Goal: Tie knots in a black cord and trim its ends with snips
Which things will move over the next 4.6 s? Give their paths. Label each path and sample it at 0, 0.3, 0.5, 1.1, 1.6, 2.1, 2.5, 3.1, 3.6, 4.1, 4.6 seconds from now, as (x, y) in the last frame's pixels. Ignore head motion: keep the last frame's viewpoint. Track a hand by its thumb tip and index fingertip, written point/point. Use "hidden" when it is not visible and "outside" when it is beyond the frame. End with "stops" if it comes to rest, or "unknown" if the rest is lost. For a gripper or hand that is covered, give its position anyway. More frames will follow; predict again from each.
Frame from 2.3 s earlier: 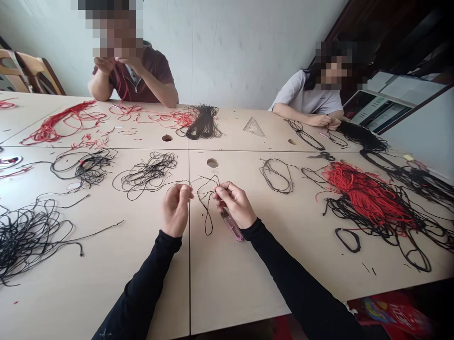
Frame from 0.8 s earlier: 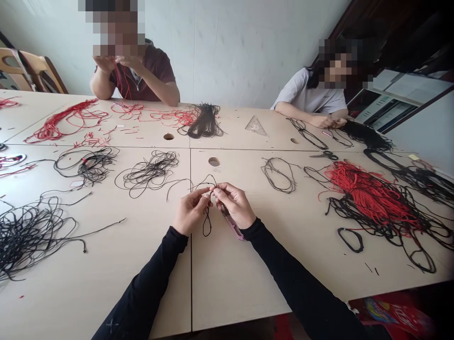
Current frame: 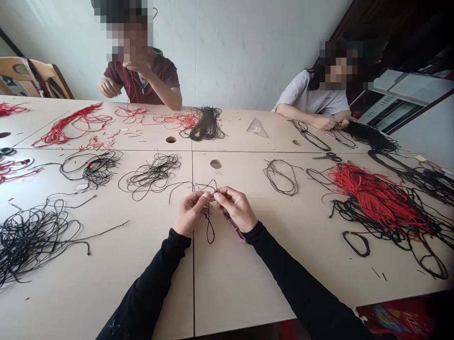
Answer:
left hand: (209, 193)/(211, 196) (210, 193)/(210, 198) (214, 196)/(211, 200) (215, 197)/(217, 202) (219, 198)/(215, 187) (216, 198)/(212, 200) (209, 193)/(205, 197) (217, 196)/(220, 201) (218, 198)/(214, 201) (219, 200)/(214, 205) (219, 199)/(216, 207)

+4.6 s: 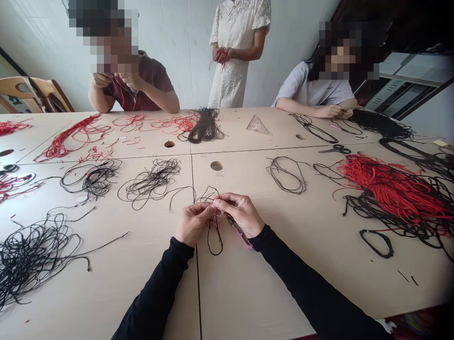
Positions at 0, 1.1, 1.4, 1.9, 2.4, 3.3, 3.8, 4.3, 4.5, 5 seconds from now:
left hand: (220, 204)/(218, 212) (214, 200)/(214, 205) (209, 196)/(213, 205) (220, 203)/(216, 212) (220, 204)/(215, 212) (214, 200)/(211, 207) (215, 200)/(212, 205) (222, 207)/(217, 218) (219, 207)/(215, 217) (222, 209)/(220, 220)
right hand: (215, 202)/(212, 200) (216, 199)/(212, 201) (216, 198)/(213, 202) (216, 199)/(213, 202) (221, 193)/(217, 202) (218, 205)/(216, 208) (220, 199)/(221, 205) (215, 200)/(216, 205) (225, 189)/(226, 193) (211, 205)/(209, 207)

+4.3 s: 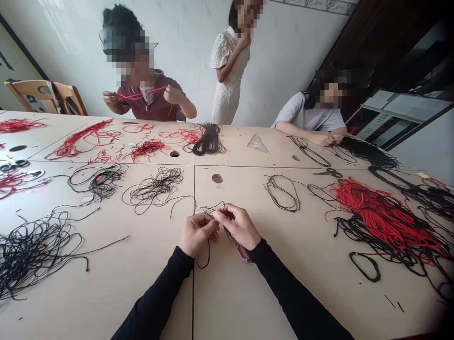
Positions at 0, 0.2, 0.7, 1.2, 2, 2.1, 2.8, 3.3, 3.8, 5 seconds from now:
black cord with looped end: (211, 222) (213, 220) (212, 222) (208, 218) (211, 219) (211, 219) (209, 218) (206, 217) (211, 219) (207, 213)
left hand: (222, 218)/(217, 228) (220, 217)/(215, 227) (222, 220)/(220, 231) (215, 211)/(211, 218) (217, 214)/(215, 217) (217, 213)/(215, 217) (215, 210)/(212, 219) (211, 209)/(208, 216) (221, 220)/(217, 231) (210, 208)/(208, 215)
right hand: (217, 211)/(217, 216) (226, 201)/(226, 205) (213, 215)/(210, 217) (218, 210)/(216, 212) (218, 210)/(217, 214) (217, 211)/(217, 215) (216, 211)/(215, 216) (217, 212)/(217, 219) (213, 216)/(212, 217) (243, 194)/(247, 201)

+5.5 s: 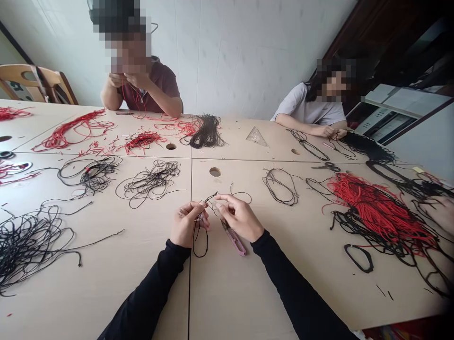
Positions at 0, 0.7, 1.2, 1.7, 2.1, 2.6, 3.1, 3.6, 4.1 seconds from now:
left hand: (206, 202)/(206, 209) (206, 202)/(206, 209) (209, 203)/(208, 210) (215, 207)/(213, 215) (214, 206)/(211, 215) (212, 205)/(210, 214) (213, 206)/(211, 214) (214, 206)/(211, 215) (215, 207)/(210, 210)
right hand: (219, 204)/(215, 202) (218, 203)/(214, 206) (217, 202)/(215, 204) (214, 207)/(217, 204) (214, 207)/(209, 210) stops

